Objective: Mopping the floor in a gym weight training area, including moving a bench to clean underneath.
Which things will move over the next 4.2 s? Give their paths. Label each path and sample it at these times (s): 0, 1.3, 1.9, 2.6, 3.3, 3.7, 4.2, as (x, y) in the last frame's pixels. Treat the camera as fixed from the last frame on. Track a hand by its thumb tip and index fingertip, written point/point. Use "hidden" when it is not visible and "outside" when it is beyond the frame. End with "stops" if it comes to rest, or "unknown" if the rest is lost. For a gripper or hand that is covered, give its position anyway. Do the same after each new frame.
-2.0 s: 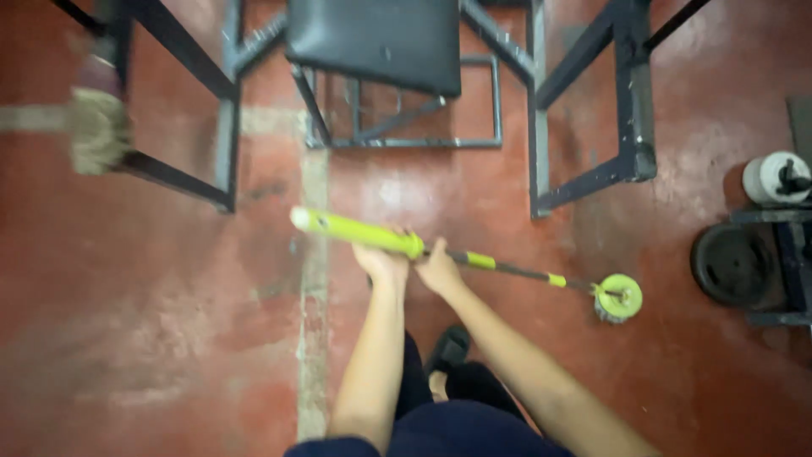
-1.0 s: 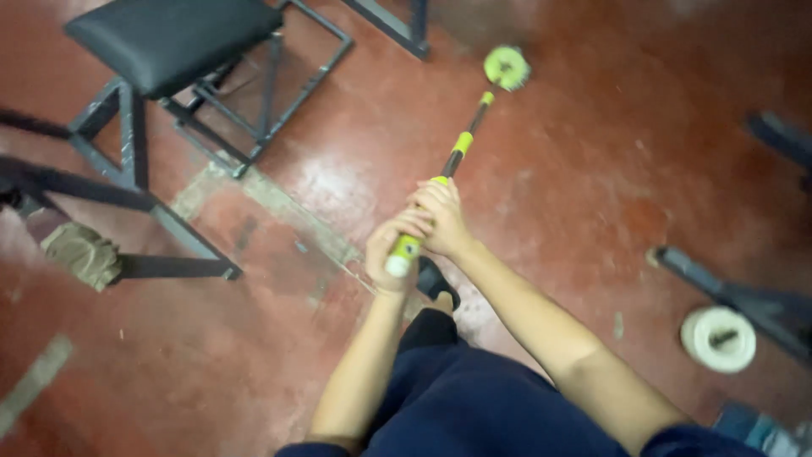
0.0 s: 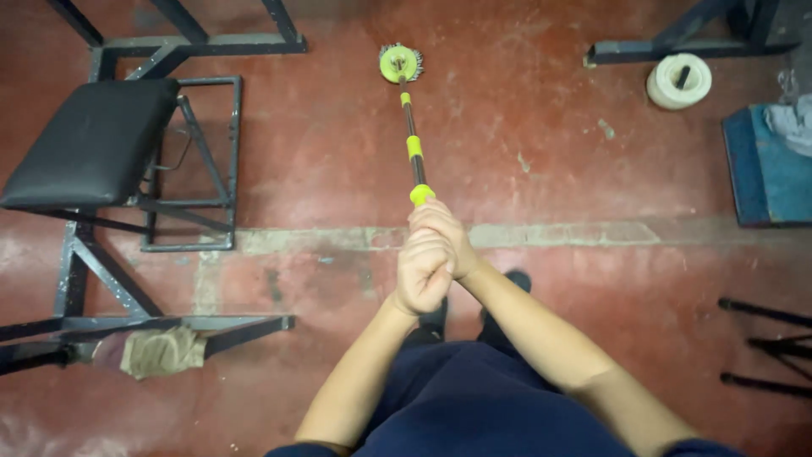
lime-green spin mop: (414, 147) (335, 378) (374, 138) (401, 380) (357, 334) (351, 157) (333, 197)
left hand: (454, 267)/(451, 268) outside (409, 230)/(404, 228) (427, 429)/(418, 434) (387, 392)/(389, 395) (377, 204)/(369, 196) (359, 247)/(359, 243)
right hand: (418, 234)/(419, 231) outside (397, 212)/(403, 191) outside (384, 456)/outside (366, 245)/(351, 245) (342, 286)/(324, 300)

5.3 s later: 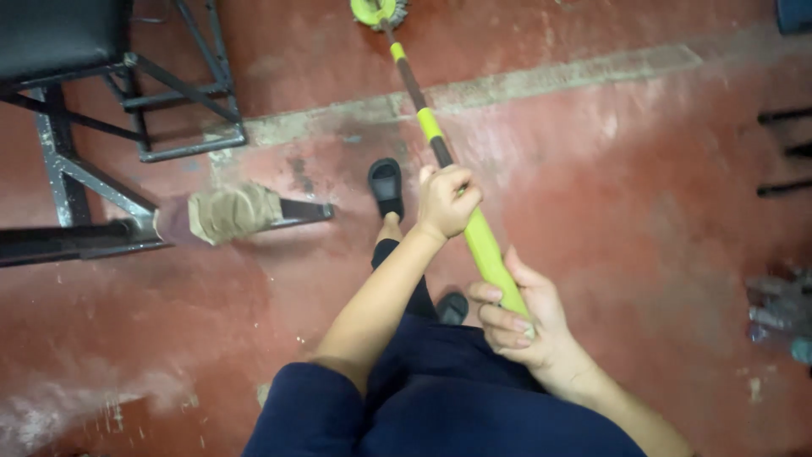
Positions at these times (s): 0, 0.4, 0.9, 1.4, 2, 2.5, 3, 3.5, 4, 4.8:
lime-green spin mop: (429, 123) outside outside (367, 34) (351, 42) outside outside (334, 76) (345, 195) (309, 377)
left hand: (477, 190)/(471, 196) outside outside (412, 159)/(399, 138) (406, 158)/(387, 134) outside (333, 4)/outside (381, 178)/(367, 158) (392, 287)/(376, 262) outside/(350, 426)
right hand: (512, 245)/(497, 291) outside outside (418, 150)/(396, 168) (417, 158)/(396, 179) outside (344, 10)/(327, 20) (391, 182)/(375, 198) (401, 298)/(382, 315) outside

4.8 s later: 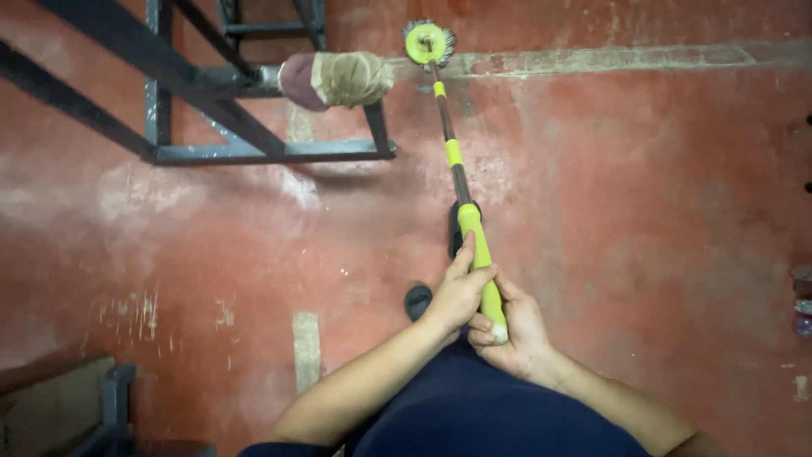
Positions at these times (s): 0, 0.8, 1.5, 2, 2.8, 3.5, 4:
lime-green spin mop: (453, 152) outside (457, 27) (456, 116) outside outside outside
left hand: (494, 265)/(470, 226) (501, 16)/(489, 2) (476, 131)/(467, 115) (484, 218)/(466, 191) (543, 55)/(524, 41) outside outside
right hand: (495, 269)/(473, 277) (510, 16)/(496, 22) (489, 130)/(471, 136) (486, 234)/(467, 249) (550, 61)/(544, 74) outside outside

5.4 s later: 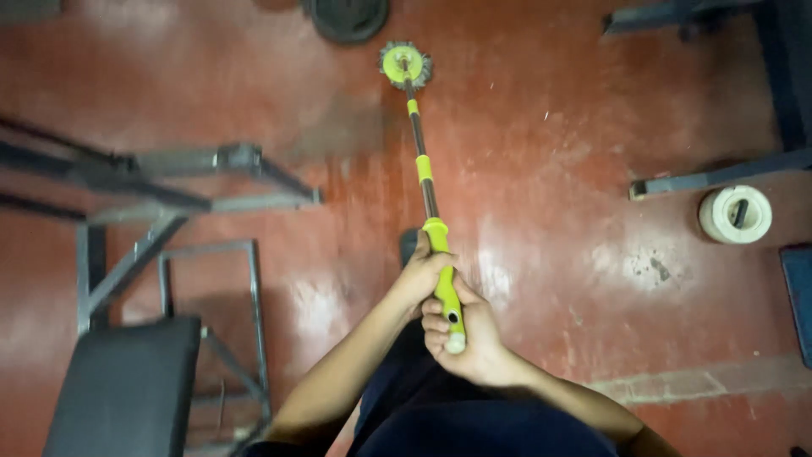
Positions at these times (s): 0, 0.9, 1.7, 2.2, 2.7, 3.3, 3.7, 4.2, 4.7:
lime-green spin mop: (424, 168) (455, 131) (515, 137) outside outside (610, 91) (568, 30) outside outside
left hand: (453, 255)/(437, 228) (473, 214)/(469, 201) (543, 218)/(536, 218) (504, 17)/(499, 14) (525, 15)/(523, 13) (638, 186)/(626, 171) (588, 120)/(573, 112) outside (560, 63)/(559, 63)
right hand: (458, 273)/(440, 298) (483, 229)/(464, 244) (564, 248)/(545, 247) (525, 8)/(514, 4) (550, 17)/(540, 12) (686, 206)/(664, 207) (616, 134)/(594, 140) outside (590, 59)/(578, 60)

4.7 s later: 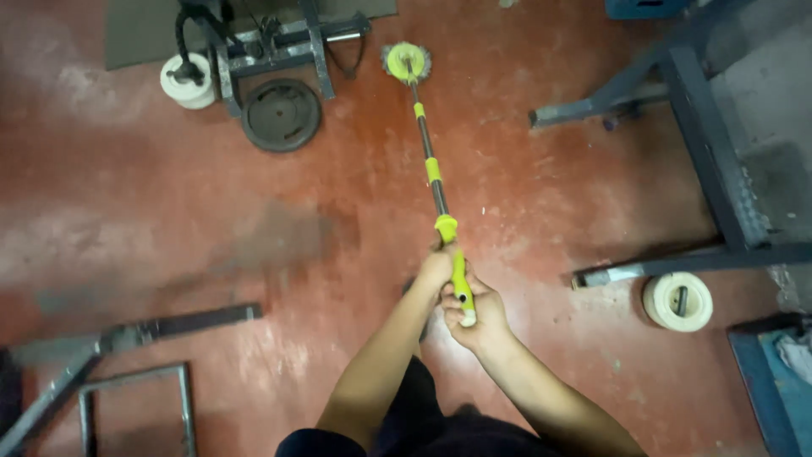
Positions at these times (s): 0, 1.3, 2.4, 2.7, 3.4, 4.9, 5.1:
lime-green spin mop: (433, 170) (471, 118) outside outside outside outside outside
left hand: (456, 241)/(456, 236) (497, 187)/(495, 184) outside outside outside outside outside
right hand: (470, 266)/(457, 269) (521, 210)/(499, 212) outside outside outside outside outside

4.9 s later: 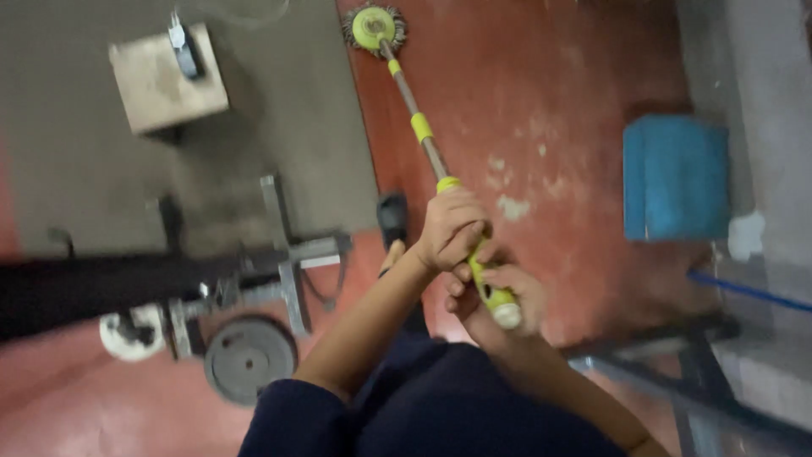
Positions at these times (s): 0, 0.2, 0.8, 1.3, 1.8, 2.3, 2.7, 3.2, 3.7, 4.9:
lime-green spin mop: (421, 127) outside outside outside outside outside outside outside outside outside
left hand: (482, 233)/(481, 233) (434, 83)/(434, 87) outside outside outside outside outside outside outside outside
right hand: (492, 272)/(484, 256) (437, 112)/(439, 100) outside outside outside outside outside outside outside outside

